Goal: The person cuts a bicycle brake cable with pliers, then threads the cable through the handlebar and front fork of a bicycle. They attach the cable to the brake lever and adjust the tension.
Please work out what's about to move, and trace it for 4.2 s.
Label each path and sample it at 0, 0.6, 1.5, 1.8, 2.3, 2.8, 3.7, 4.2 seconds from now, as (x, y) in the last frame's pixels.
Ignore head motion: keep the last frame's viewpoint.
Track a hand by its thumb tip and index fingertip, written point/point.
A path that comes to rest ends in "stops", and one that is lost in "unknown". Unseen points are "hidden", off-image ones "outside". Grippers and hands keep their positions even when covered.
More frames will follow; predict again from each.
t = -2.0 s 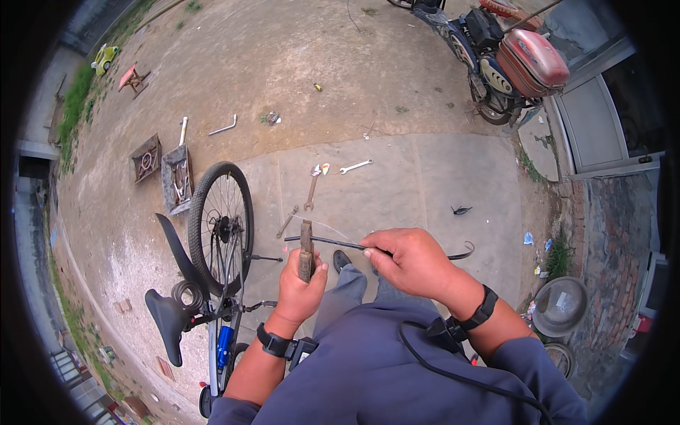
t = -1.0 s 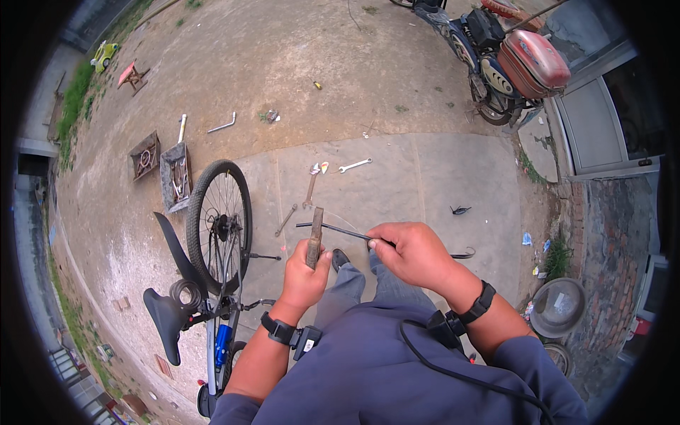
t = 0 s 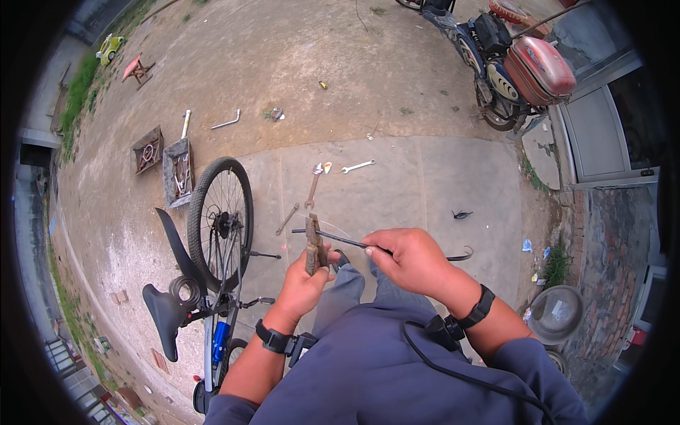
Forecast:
black brake cable housing: (358, 243) (359, 242) (353, 242) (352, 242) (348, 241) stops
thin steel inner brake wire: (334, 226) (335, 226) (328, 227) (326, 226) (306, 219) (304, 220) (305, 223) hidden
left hand: (325, 267)/(328, 246) (330, 266)/(324, 266) (318, 279)/(318, 247) (315, 283)/(315, 243) (316, 283)/(317, 242) (315, 281)/(319, 243) (326, 273)/(323, 260) (324, 265)/(318, 263)
right hand: (371, 251)/(366, 243) (371, 250)/(366, 244) (366, 249)/(362, 242) (363, 250)/(359, 242) (359, 248)/(355, 240) stops

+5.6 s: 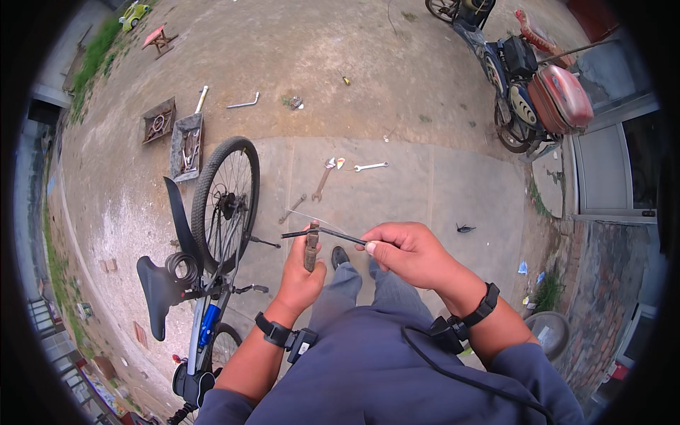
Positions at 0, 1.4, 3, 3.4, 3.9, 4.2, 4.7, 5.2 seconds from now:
rusty pliers: (311, 245) (316, 243) (314, 227) (335, 258) (336, 258) (314, 251) (280, 247) (316, 246)
black brake cable housing: (363, 243) (371, 227) (345, 208) (369, 232) (373, 236) (379, 260) (440, 233) (426, 226)
black brake cable housing: (351, 238) (360, 222) hidden (369, 231) (372, 235) (397, 234) (438, 232) (421, 218)
thin steel inner brake wire: (306, 216) (328, 198) (323, 189) (349, 219) (351, 216) (357, 253) (403, 200) (400, 203)
short black piece of cable housing: hidden hidden (327, 211) (333, 230) (334, 229) (327, 239) hidden hidden
left hand: (318, 259)/(314, 225) (313, 273)/(317, 259) (293, 248)/(292, 229) (321, 282)/(328, 266) (321, 285)/(331, 269) (262, 256)/(267, 239) (282, 275)/(287, 259) (317, 274)/(319, 261)
right hand: (367, 246)/(358, 247) (380, 236)/(370, 223) (348, 216)/(350, 219) (373, 235)/(366, 237) (375, 241)/(372, 247) (389, 259)/(389, 264) (444, 237)/(431, 243) (441, 246)/(424, 249)

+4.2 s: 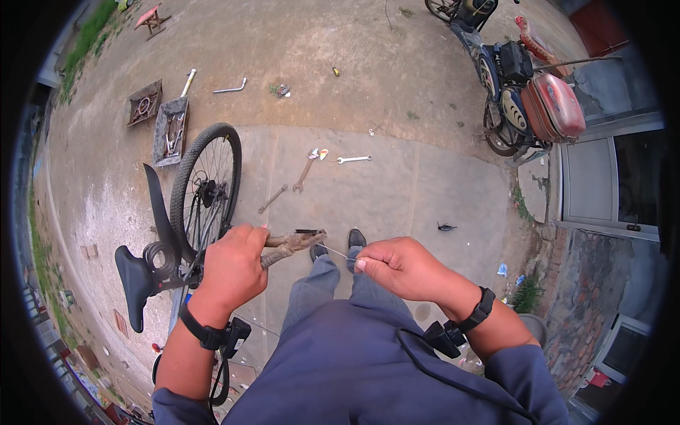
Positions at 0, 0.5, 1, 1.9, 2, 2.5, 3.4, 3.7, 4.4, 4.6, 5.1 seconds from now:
rusty pliers: (292, 243) (257, 238) (294, 239) (317, 238) (321, 237) (398, 202) stops
black brake cable housing: (358, 260) (422, 237) (409, 231) (425, 240) (427, 241) (435, 240) (408, 213) (436, 211) (470, 273) (477, 282) (465, 294)
black brake cable housing: (374, 237) (412, 238) (395, 226) (417, 250) (420, 254) (420, 260) (401, 212) (344, 176) (321, 143) (344, 161) (355, 171)
thin steel inner brake wire: (336, 252) (386, 200) (383, 205) (444, 203) (449, 203) (462, 167) (467, 135) (397, 74) (478, 212) (481, 234) (483, 288)
short black piece of cable housing: (306, 232) hidden hidden (322, 179) stops
left hand: (238, 251)/(244, 233) (258, 269)/(265, 253) (294, 269)/(297, 256) (322, 241)/(315, 245) (330, 238)/(324, 242) (417, 241)/(420, 228) (383, 243)/(383, 237) (355, 198)/(353, 192) (104, 37)/(121, 20) (108, 38)/(120, 26) (226, 72)/(235, 74)
right hand: (368, 260)/(368, 265) (426, 242)/(413, 247) (423, 252)/(405, 253) (445, 235)/(433, 237) (447, 235)/(436, 237) (453, 209)/(440, 209) (447, 173)/(430, 168) (479, 170)/(465, 162) (474, 228)/(481, 212) (479, 239)/(478, 227) (486, 291)/(473, 291)

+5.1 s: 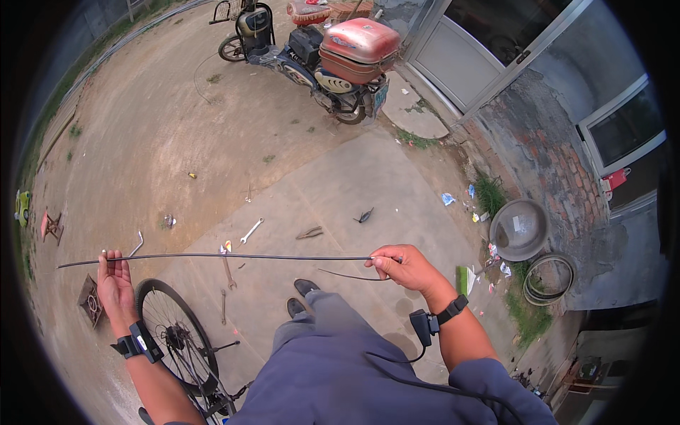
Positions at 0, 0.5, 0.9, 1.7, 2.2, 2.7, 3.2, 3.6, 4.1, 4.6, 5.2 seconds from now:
black brake cable housing: (359, 277) (453, 328) (472, 349) (548, 338) (545, 300) (468, 367) (411, 421) (400, 420) (488, 417) (496, 407) outside
black brake cable housing: (218, 255) (227, 243) (166, 229) (298, 163) (437, 209) (437, 209) (437, 209) (437, 209) hidden hidden hidden
thin steel inner brake wire: (374, 258) (414, 281) (404, 295) (571, 304) (536, 271) (482, 301) (494, 324) (529, 324) (538, 357) hidden hidden
left hand: (102, 256)/(107, 253) (159, 230)/(166, 230) (102, 220)/(108, 216) (298, 147)/(304, 151) (487, 251)/(479, 267) (478, 193)/(479, 200) (544, 180)/(541, 181) (582, 244)/(579, 246) (537, 351)/(528, 356) (500, 333)/(493, 334) (467, 346)/(458, 341)
right hand: (374, 259)/(368, 267) (479, 290)/(472, 294) (543, 315)/(541, 318) (577, 310)/(575, 312) (550, 298)/(550, 298) (482, 371)/(479, 372) (429, 420)/(426, 419) outside outside unknown

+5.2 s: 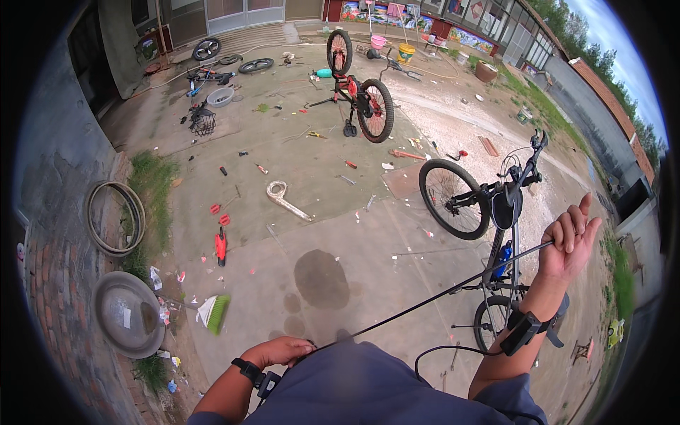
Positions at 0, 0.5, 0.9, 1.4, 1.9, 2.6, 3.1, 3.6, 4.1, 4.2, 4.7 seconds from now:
black brake cable housing: (430, 300) (404, 323) (388, 323) (342, 305) (368, 282) (378, 283) (380, 286) (378, 290) (373, 294) (368, 295) (393, 278)
thin steel inner brake wire: hidden hidden hidden hidden (345, 295) (336, 279) (340, 282) (338, 284) (351, 289) (356, 293) (327, 270)
left hand: (310, 348)/(316, 354) (261, 365)/(265, 369) (218, 338)/(220, 344) (316, 291)/(309, 294) (319, 292)/(320, 285) (305, 277)/(304, 274) (309, 280)/(308, 276) (309, 283)/(308, 280) (330, 291)/(328, 285) (341, 297)/(343, 289) (290, 284)/(288, 273)
right hand: (598, 219)/(587, 193) (563, 251)/(558, 244) (548, 270)/(541, 260) (367, 293)/(361, 273) (370, 285)/(356, 274) (384, 290)/(371, 277) (386, 293)/(371, 280) (387, 297)/(372, 283) (385, 300)/(369, 286) (379, 301)/(364, 287) (396, 282)/(380, 275)

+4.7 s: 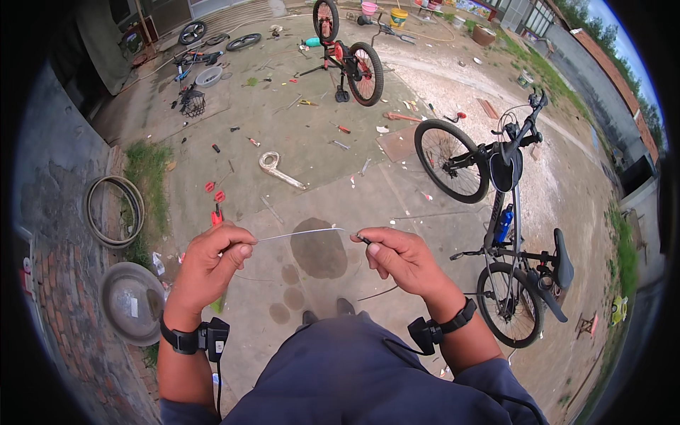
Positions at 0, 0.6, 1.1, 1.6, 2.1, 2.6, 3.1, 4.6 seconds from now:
black brake cable housing: (367, 241) (347, 249) (353, 258) (359, 273) (346, 267) (350, 276) (340, 271) (349, 264)
thin steel inner brake wire: (292, 234) (242, 190) (303, 226) (242, 203) (261, 209) (235, 225) (238, 235) (288, 216)
left hand: (253, 250)/(252, 239) (308, 242)/(325, 233) (261, 203)/(286, 198) (237, 197)/(243, 190) (243, 202)/(253, 185) (164, 174)/(199, 172) (145, 168)/(183, 175) (264, 185)/(271, 182)
right hand: (369, 247)/(354, 239) (352, 255)/(331, 237) (358, 263)/(340, 251) (363, 277)/(348, 268) (352, 273)/(338, 263) (354, 280)/(343, 278) (346, 275)/(337, 271) (352, 270)/(343, 263)

